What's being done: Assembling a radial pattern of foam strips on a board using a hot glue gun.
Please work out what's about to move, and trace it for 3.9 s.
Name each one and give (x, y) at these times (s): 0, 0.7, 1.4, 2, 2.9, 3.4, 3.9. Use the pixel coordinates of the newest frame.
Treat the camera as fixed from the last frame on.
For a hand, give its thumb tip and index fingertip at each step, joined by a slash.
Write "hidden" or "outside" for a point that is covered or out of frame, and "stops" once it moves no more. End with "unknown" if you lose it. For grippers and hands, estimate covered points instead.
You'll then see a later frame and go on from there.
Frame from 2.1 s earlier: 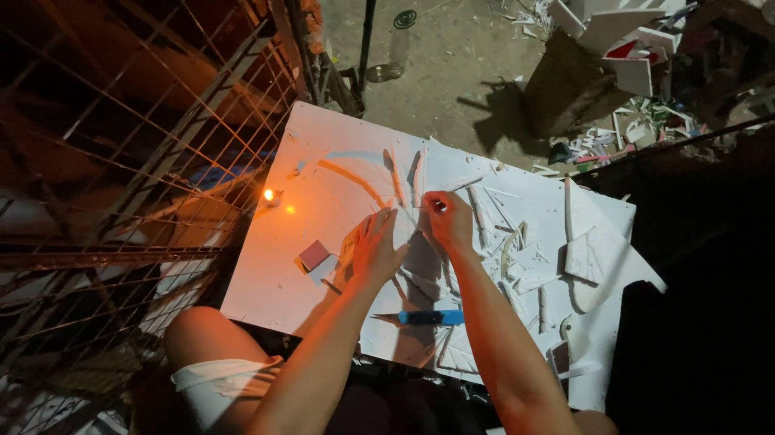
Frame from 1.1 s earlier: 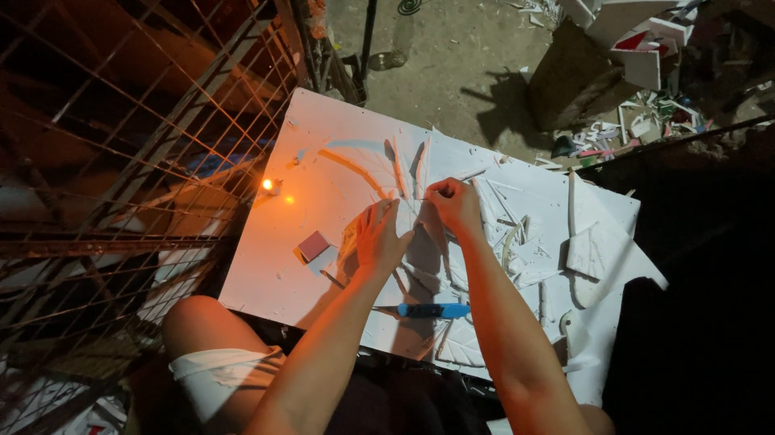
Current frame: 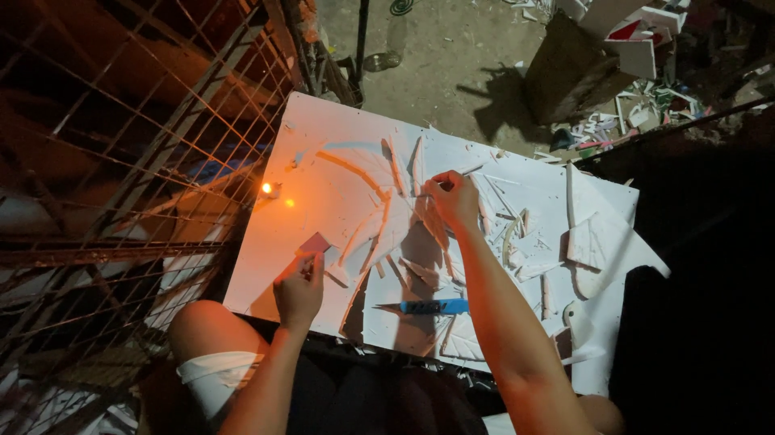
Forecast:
short glue stick: (379, 267) (379, 267) (379, 267) (371, 259) (321, 223) (254, 199) (254, 197)
curved white foam strip: (355, 236) (352, 235) (349, 235) (339, 213) stops
left hand: (323, 258)/(320, 259) (400, 248)/(393, 223) (348, 243)/(335, 225) (359, 246)/(343, 229) (301, 263)/(294, 264) (311, 264)/(298, 267) (311, 264)/(294, 268)
right hand: (425, 187)/(431, 186) (423, 236)/(426, 221) (446, 227)/(448, 222) (379, 269)/(387, 267) (329, 231)/(337, 230) (274, 208)/(276, 211) (277, 206)/(277, 210)

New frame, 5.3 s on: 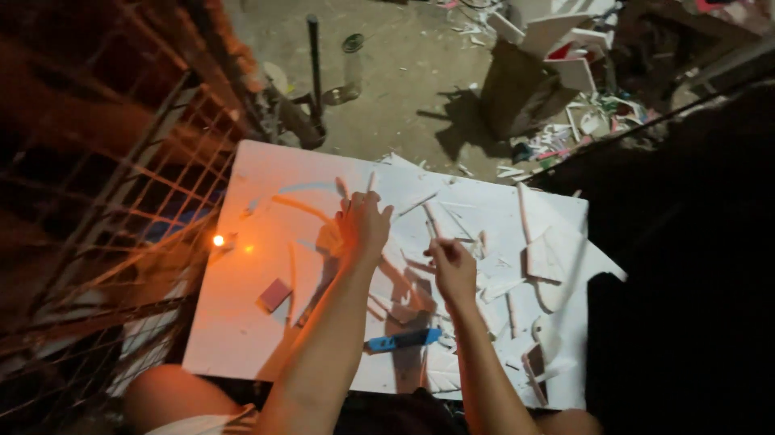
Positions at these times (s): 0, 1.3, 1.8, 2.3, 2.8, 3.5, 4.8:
short glue stick: (430, 232) (379, 241) hidden hidden hidden hidden hidden
carved white foam leaf: (372, 184) (357, 206) (345, 199) (378, 178) (384, 187) (379, 193) (375, 192)
left hand: (390, 208)/(377, 203) (361, 208)/(349, 207) (356, 207)/(340, 205) (384, 209)/(378, 202) (375, 227)/(377, 210) (378, 248)/(375, 225) (372, 248)/(376, 235)
right hand: (433, 241)/(434, 242) (389, 253)/(379, 246) (409, 241)/(402, 229) (382, 191)/(388, 182) (387, 191)/(391, 183) (384, 197)/(389, 189) (393, 229)/(399, 216)

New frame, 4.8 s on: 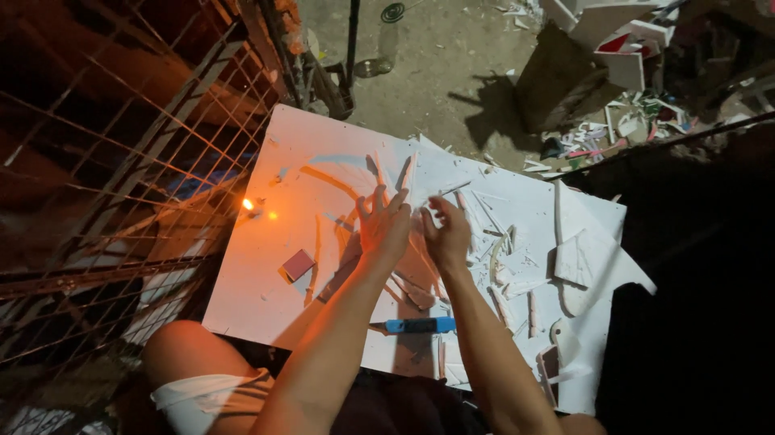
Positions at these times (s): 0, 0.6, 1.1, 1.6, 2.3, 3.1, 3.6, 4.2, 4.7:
curved white foam strip: (322, 243) (322, 243) (322, 243) (322, 243) (322, 243) (322, 243) (322, 243) (314, 227) (319, 230)
left hand: (397, 230)/(403, 218) (402, 231)/(405, 206) (357, 221)/(364, 215) (417, 257)/(428, 250) (387, 319)/(386, 312) (350, 231)/(355, 225) (377, 245)/(376, 231) (362, 237)/(357, 220) (348, 262)/(332, 243)
right hand: (423, 214)/(430, 200) (411, 283)/(407, 268) unknown

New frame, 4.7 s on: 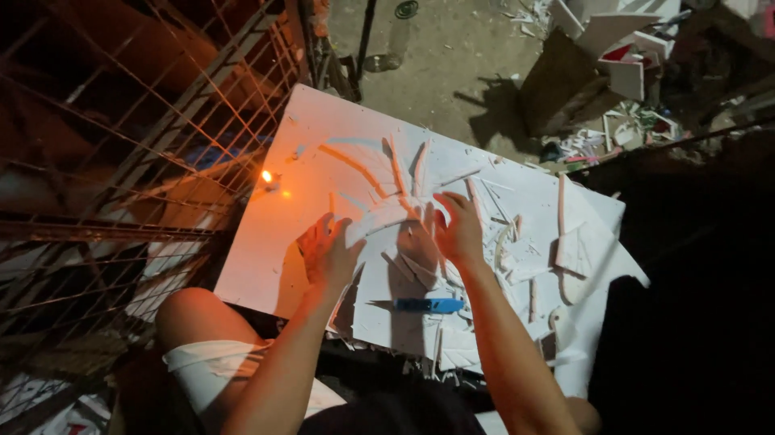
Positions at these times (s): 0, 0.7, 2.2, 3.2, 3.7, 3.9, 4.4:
curved white foam strip: (338, 207) (374, 224) hidden hidden hidden hidden hidden
blue utility knife: (425, 306) (425, 306) (425, 306) (409, 303) stops
left hand: (361, 242)/(347, 222) (390, 248)/(386, 230) (387, 224)/(394, 221) (386, 221)/(389, 203) (392, 226)/(389, 205) stops
right hand: (437, 211)/(436, 196) (474, 305)/(473, 292) (443, 239)/(443, 225) (407, 283)/(410, 274) (413, 286)/(413, 279) (413, 285)/(413, 278) (420, 282)/(421, 272)

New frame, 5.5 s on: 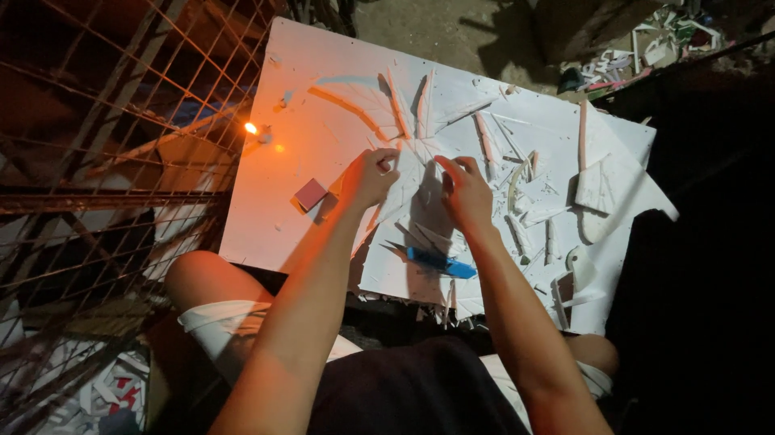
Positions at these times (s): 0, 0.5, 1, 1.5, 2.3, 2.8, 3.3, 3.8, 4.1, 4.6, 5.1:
curved white foam strip: hidden hidden (373, 191) (369, 173) stops
carved white foam leaf: (468, 220) (468, 220) (468, 220) (468, 220) (468, 220) (468, 220) (468, 220) (468, 220) (468, 220) (475, 217) (453, 209)
left hand: (395, 176)/(397, 156) (396, 156)/(398, 159) (375, 128)/(390, 144) (348, 155)/(346, 152) (405, 171)/(399, 145) (404, 171)/(400, 149) (405, 171)/(401, 148) (403, 161)/(396, 138) (387, 184)/(384, 162) (399, 225)/(399, 214) (442, 227)/(439, 207)
right hand: (445, 179)/(438, 161) (509, 180)/(504, 156) (511, 232)/(513, 214) (502, 233)/(504, 217) (437, 180)/(429, 153) (437, 180)/(422, 153) (442, 175)/(423, 153) (487, 237)/(486, 223) (498, 252)/(500, 242) (480, 235)/(491, 225) (434, 221)/(448, 218)

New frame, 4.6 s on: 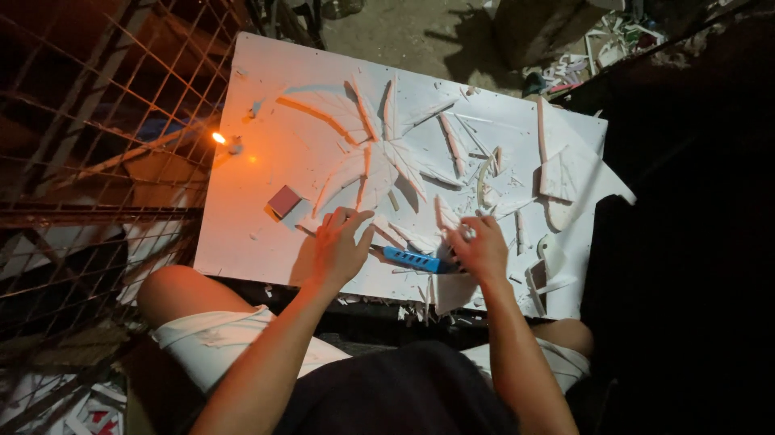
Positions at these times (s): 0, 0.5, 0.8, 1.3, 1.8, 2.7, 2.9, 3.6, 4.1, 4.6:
carved white foam leaf: (446, 215) (420, 206) (376, 207) (361, 198) (359, 210) (331, 160) (323, 144) (335, 114) (336, 117) (339, 121)
tapered white foam leaf: (454, 144) (454, 144) (454, 144) (454, 144) (467, 142) (411, 219) (447, 246) (474, 244) (470, 228) (466, 212)
left hand: (372, 227)/(371, 216) (411, 225)/(408, 206) (365, 214)/(366, 199) (351, 198)/(331, 188) (356, 207)/(352, 204) (352, 176)/(345, 167) (340, 144)/(319, 133) (351, 130)/(336, 125) (354, 136)/(342, 129) (358, 140)/(346, 133)
right hand: (451, 232)/(462, 222) (404, 220)/(418, 216) (396, 206)/(405, 200) (395, 212)/(397, 208) (465, 161)/(473, 158) (421, 236)/(424, 226) (452, 261)/(457, 252) (480, 264)/(487, 253) (437, 198)/(444, 183) (378, 158)/(390, 154)

